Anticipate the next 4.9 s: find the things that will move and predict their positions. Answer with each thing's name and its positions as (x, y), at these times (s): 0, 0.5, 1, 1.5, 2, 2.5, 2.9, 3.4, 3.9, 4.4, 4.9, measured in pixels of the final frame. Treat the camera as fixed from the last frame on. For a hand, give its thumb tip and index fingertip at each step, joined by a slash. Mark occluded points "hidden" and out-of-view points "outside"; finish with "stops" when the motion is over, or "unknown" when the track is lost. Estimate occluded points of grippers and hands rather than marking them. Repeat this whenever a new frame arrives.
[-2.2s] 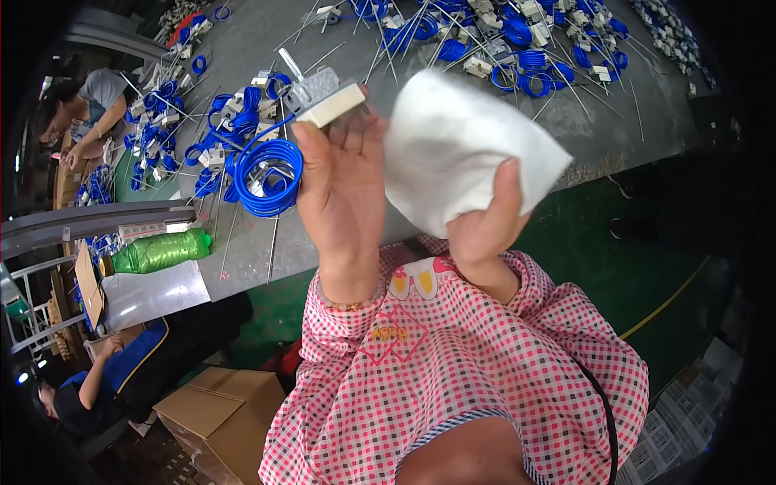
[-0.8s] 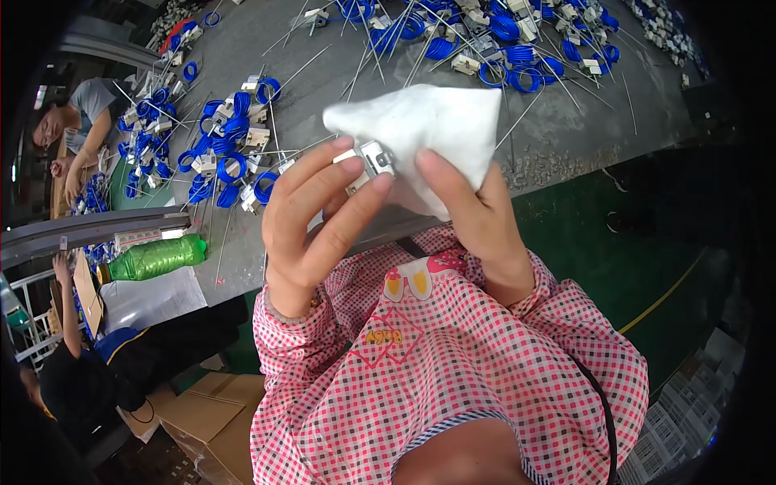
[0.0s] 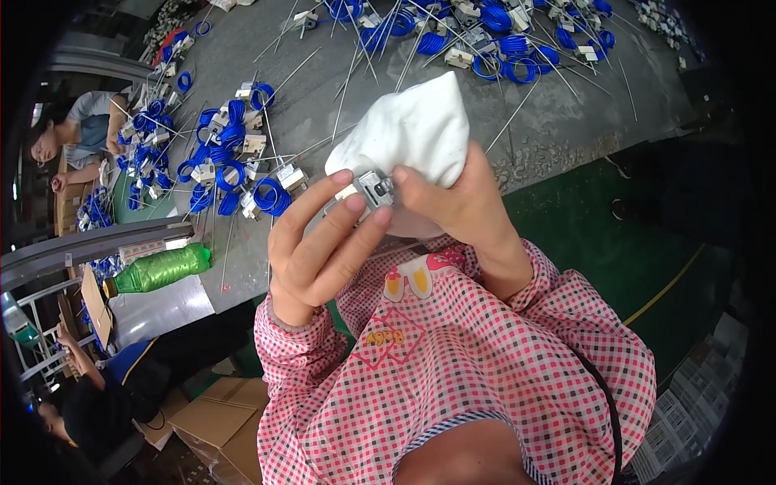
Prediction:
white cloth: (410, 139) (414, 139) (413, 140) (414, 140) (410, 141) (407, 141) (410, 142) (471, 116) (500, 92) (509, 97) (517, 101)
thermostat with blue coil: (369, 190) (364, 193) (366, 194) (372, 197) (369, 200) (367, 197) (267, 171) (186, 154) hidden hidden hidden
right hand: (402, 172)/(394, 146) (413, 172)/(403, 147) (411, 175)/(401, 150) (413, 177)/(403, 152) (411, 178)/(398, 153) (405, 184)/(393, 158) (411, 175)/(399, 147) (525, 86)/(500, 67) (568, 92)/(529, 59) unknown

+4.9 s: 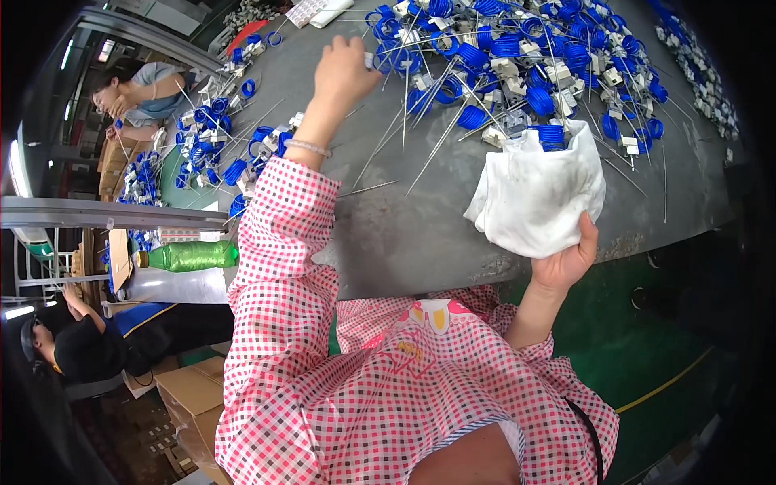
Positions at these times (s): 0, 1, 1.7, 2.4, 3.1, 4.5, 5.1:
white cloth: (538, 194) (534, 190) (432, 193) (435, 202) (361, 250) (399, 239) (385, 247)
thermostat with blue coil: (369, 59) (340, 3) (406, 129) (395, 261) (321, 254) (307, 234) (307, 218)
left hand: (372, 72)/(354, 52) (337, 1)/outside (280, 140)/(275, 136) (407, 292)/(372, 241) (332, 286)/(309, 237) (298, 268)/(307, 225) (296, 246)/(303, 217)
right hand: (588, 217)/(575, 177) (580, 208)/(567, 172) (508, 182)/(462, 153) (459, 240)/(430, 188) (344, 298)/(350, 250) (402, 269)/(418, 217) (399, 269)/(396, 214)

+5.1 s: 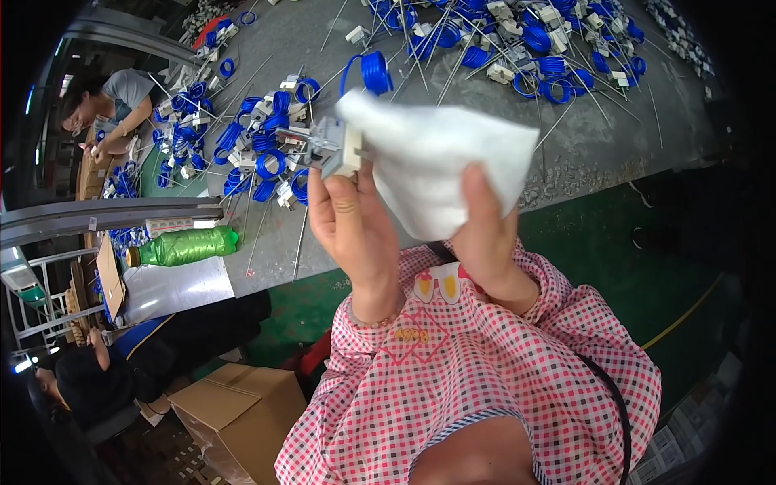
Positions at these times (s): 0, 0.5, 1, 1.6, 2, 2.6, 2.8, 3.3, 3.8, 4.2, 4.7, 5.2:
white cloth: (439, 160) (512, 121) (463, 131) (488, 146) (452, 147) (444, 140) (450, 150) (433, 136) (489, 126) (443, 139) (460, 144) (451, 129)
thermostat with blue coil: (337, 147) (322, 144) (419, 169) (369, 150) (384, 173) (374, 163) (352, 154) (372, 166) (339, 154) (351, 169) (386, 165) (396, 162)
left hand: (330, 179)/(330, 150) (352, 162)/(277, 137) (434, 189)/(395, 138) (397, 168)/(338, 132) (417, 181)/(354, 142) (403, 169)/(348, 138) (382, 157)/(329, 130) (404, 175)/(345, 138) (346, 184)/(301, 142) (343, 182)/(317, 136) (386, 177)/(360, 145) (394, 168)/(370, 146)
right hand: (463, 177)/(443, 126) (579, 124)/(546, 88) (449, 175)/(453, 122) (528, 158)/(507, 113) (423, 190)/(432, 140) (423, 180)/(427, 139) (447, 189)/(447, 136) (409, 179)/(413, 129) (530, 120)/(503, 86) (486, 195)/(435, 102) (473, 151)/(455, 94) (438, 159)/(438, 115)

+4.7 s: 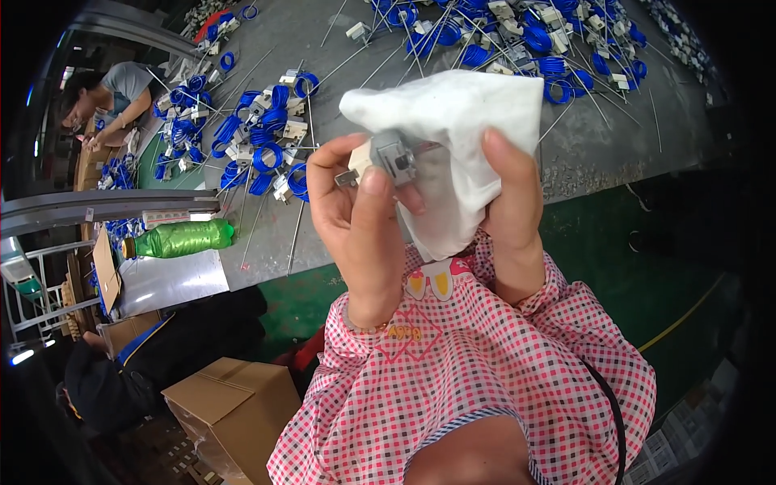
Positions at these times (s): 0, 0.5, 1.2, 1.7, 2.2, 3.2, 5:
white cloth: (458, 139) (449, 125) (450, 125) (451, 126) (450, 126) (449, 111) (449, 124)
left hand: (383, 170)/(358, 139) (392, 162)/(368, 140) (401, 168)/(365, 145) (390, 165)/(365, 142) (394, 163)/(367, 141) stops
right hand: (471, 146)/(454, 90) (436, 155)/(437, 111) (435, 150)/(444, 94) (435, 156)/(439, 105) (440, 151)/(446, 99) (440, 143)/(444, 106) (429, 154)/(429, 125)

